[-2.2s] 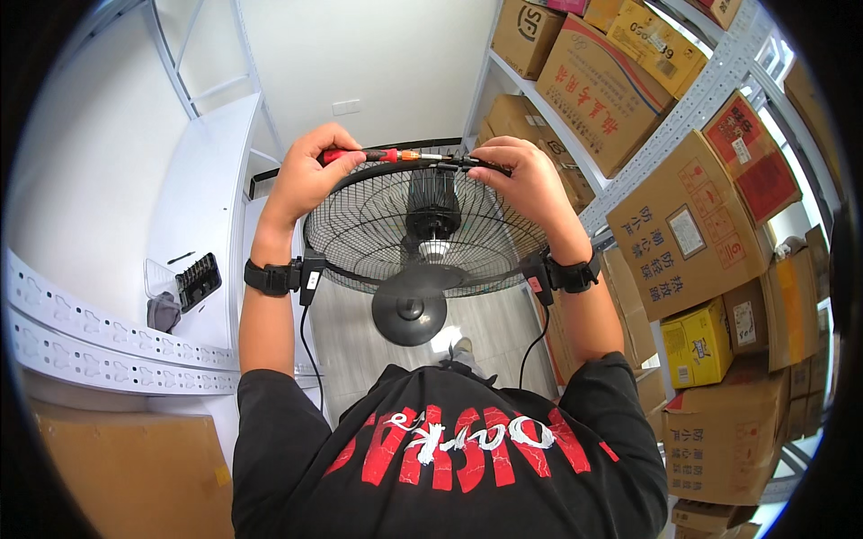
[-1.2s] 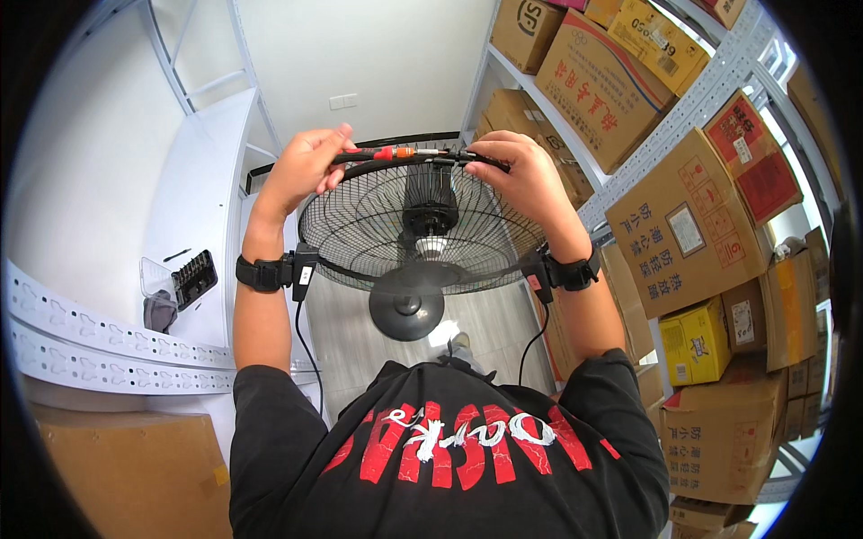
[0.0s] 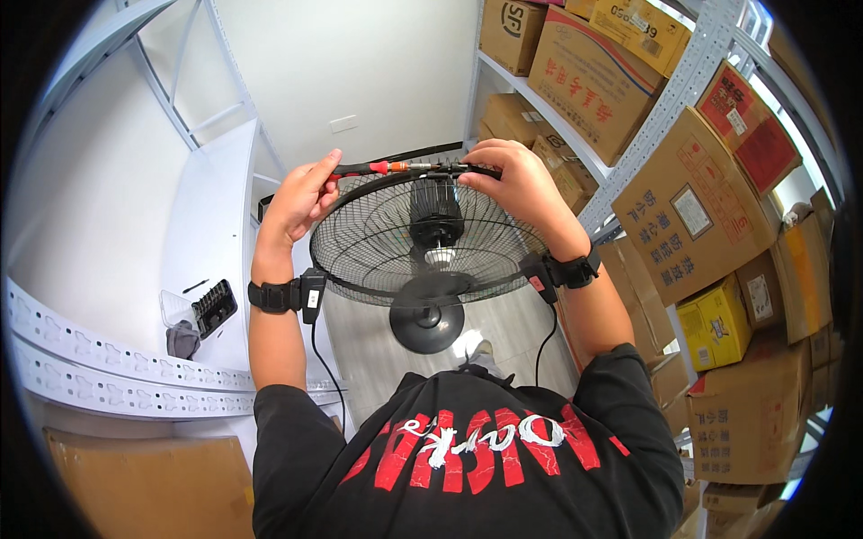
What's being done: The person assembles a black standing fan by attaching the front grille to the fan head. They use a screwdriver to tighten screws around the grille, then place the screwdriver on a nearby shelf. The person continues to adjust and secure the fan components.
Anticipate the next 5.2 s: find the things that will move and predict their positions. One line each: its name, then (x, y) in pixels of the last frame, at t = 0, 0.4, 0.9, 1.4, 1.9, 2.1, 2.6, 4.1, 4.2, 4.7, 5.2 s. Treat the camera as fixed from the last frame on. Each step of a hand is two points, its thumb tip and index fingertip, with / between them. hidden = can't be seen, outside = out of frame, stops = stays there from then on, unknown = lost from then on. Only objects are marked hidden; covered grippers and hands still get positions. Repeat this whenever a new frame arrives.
left hand: (333, 152)/(333, 183) (342, 166)/(339, 170) (329, 153)/(329, 198) (341, 167)/(333, 177) (322, 146)/(332, 196) (332, 153)/(335, 184) (347, 175)/(343, 173) (338, 159)/(337, 186) (342, 168)/(340, 180) (336, 151)/(341, 196) (347, 175)/(343, 181)

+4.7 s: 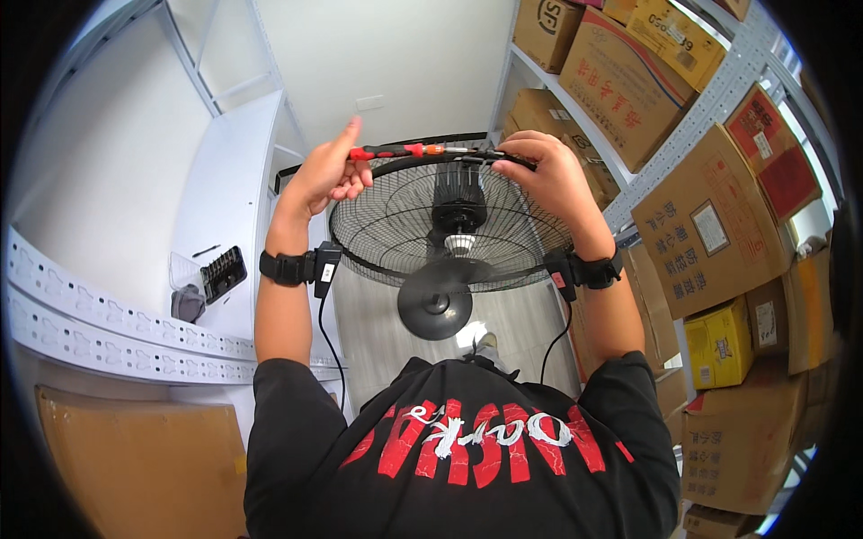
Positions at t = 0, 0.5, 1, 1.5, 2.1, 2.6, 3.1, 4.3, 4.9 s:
left hand: (366, 124)/(367, 170) (375, 149)/(371, 155) (361, 125)/(364, 171) (372, 146)/(368, 153) (364, 129)/(362, 171) (374, 148)/(369, 153) (378, 146)/(370, 157) (371, 131)/(371, 164) (376, 150)/(373, 147)

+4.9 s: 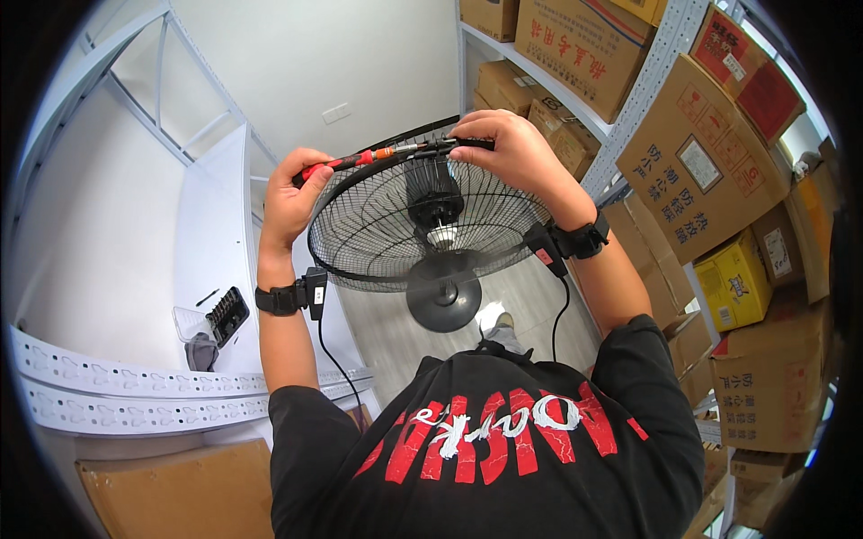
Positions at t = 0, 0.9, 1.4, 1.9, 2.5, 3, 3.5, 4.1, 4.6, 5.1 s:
red and black screwdriver: (361, 158) (359, 155) (358, 154) (360, 149) (358, 156) (364, 159) (364, 158) (255, 243) (332, 315) (339, 325)
left hand: (331, 167)/(328, 165) (320, 158)/(325, 165) (309, 145)/(323, 182) (313, 147)/(322, 174) (326, 166)/(326, 166) (324, 149)/(330, 185) (333, 169)/(325, 168) (231, 236)/(234, 244) (331, 282)/(330, 266) (338, 282)/(339, 279)
right hand: (452, 156)/(457, 139) (451, 154)/(457, 136) (451, 151)/(455, 131) (451, 150)/(454, 130) (453, 153)/(458, 132) (453, 152)/(459, 135) (456, 152)/(458, 133) (571, 181)/(569, 138) (538, 246)/(545, 208) (535, 248)/(546, 212)

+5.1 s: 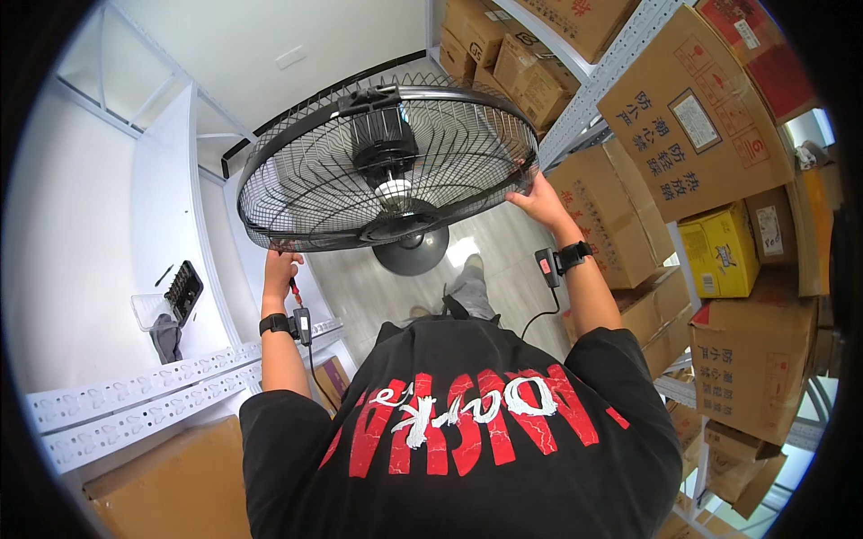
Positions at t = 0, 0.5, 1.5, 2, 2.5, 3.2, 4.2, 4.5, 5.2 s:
red and black screwdriver: (294, 286) (308, 285) (339, 321) (267, 307) (221, 310) (213, 335) (193, 338) stops
left hand: (289, 240)/(291, 236) (295, 241)/(296, 234) (290, 316)/(302, 310) (276, 421)/(277, 415) (298, 464)/(296, 465) (302, 475)/(299, 474) (292, 469)/(299, 475) (285, 427)/(286, 442) (318, 353)/(315, 370)
right hand: (502, 196)/(516, 156) (508, 191)/(517, 156) (393, 314)/(368, 295) (283, 314)/(286, 311) (219, 317)/(219, 315) (216, 326)/(214, 325) (189, 337)/(189, 334) (230, 470)/(237, 475) outside

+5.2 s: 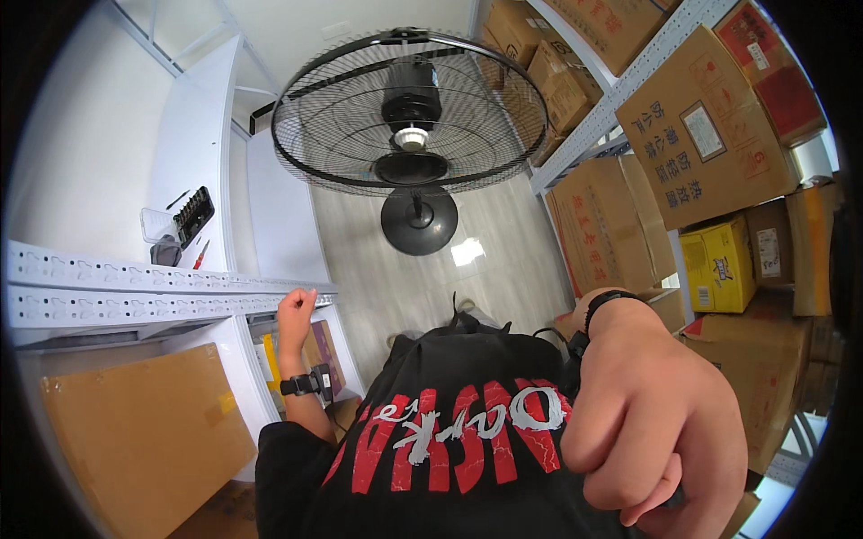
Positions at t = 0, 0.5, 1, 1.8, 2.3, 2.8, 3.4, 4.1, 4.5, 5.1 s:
black standing fan with wire grille: (411, 124) (411, 124) (411, 124) (427, 121) (419, 122) (411, 130) (412, 126) (417, 131) (413, 138) (421, 146)
left hand: (312, 291)/(305, 309) (343, 269)/(338, 282) (307, 202)/(282, 187) (297, 134)/(304, 120) (281, 154)/(285, 143) (252, 153)/(264, 143) (276, 190)/(274, 185) (254, 122)/(256, 105) (255, 109)/(275, 105) (332, 142)/(302, 149)
right hand: (660, 499)/outside (750, 372)/(734, 402) (528, 142)/(523, 128) (562, 63)/(539, 63) (541, 49)/(517, 48) (546, 77)/(523, 71) (532, 99)/(520, 64) (527, 56)/(504, 57) (432, 81)/(420, 81) (390, 84)/(376, 88)

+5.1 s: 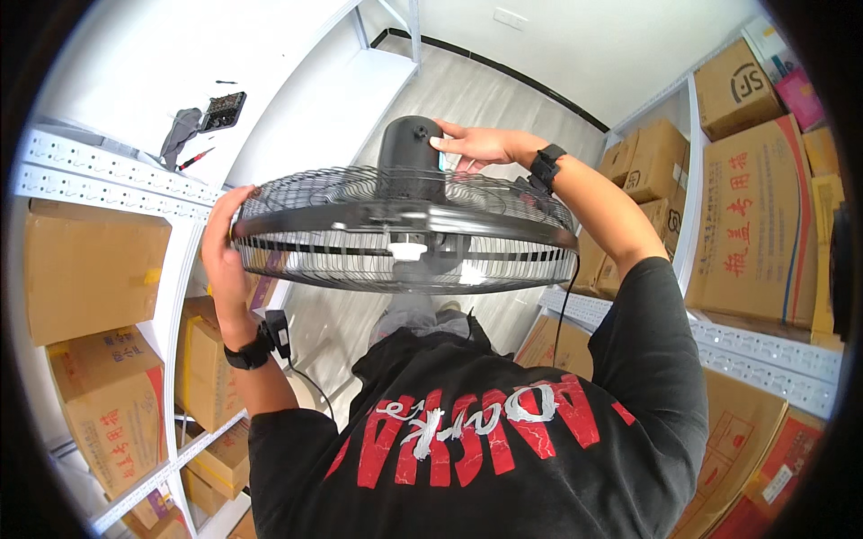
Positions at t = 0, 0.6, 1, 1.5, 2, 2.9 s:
red and black screwdriver: (194, 159) (194, 159) (194, 159) (194, 159) (180, 161) (137, 168)
left hand: (225, 244)/(248, 189) (269, 244)/(264, 198) (275, 236)/(261, 191) (225, 168)/(214, 149) (232, 145)/(227, 141) (151, 136)/(150, 126)
right hand: (430, 142)/(435, 124) (610, 274)/(562, 151) (561, 271)/(582, 166) (592, 286)/(636, 247) (550, 396)/(561, 380) (379, 349)/(375, 325)

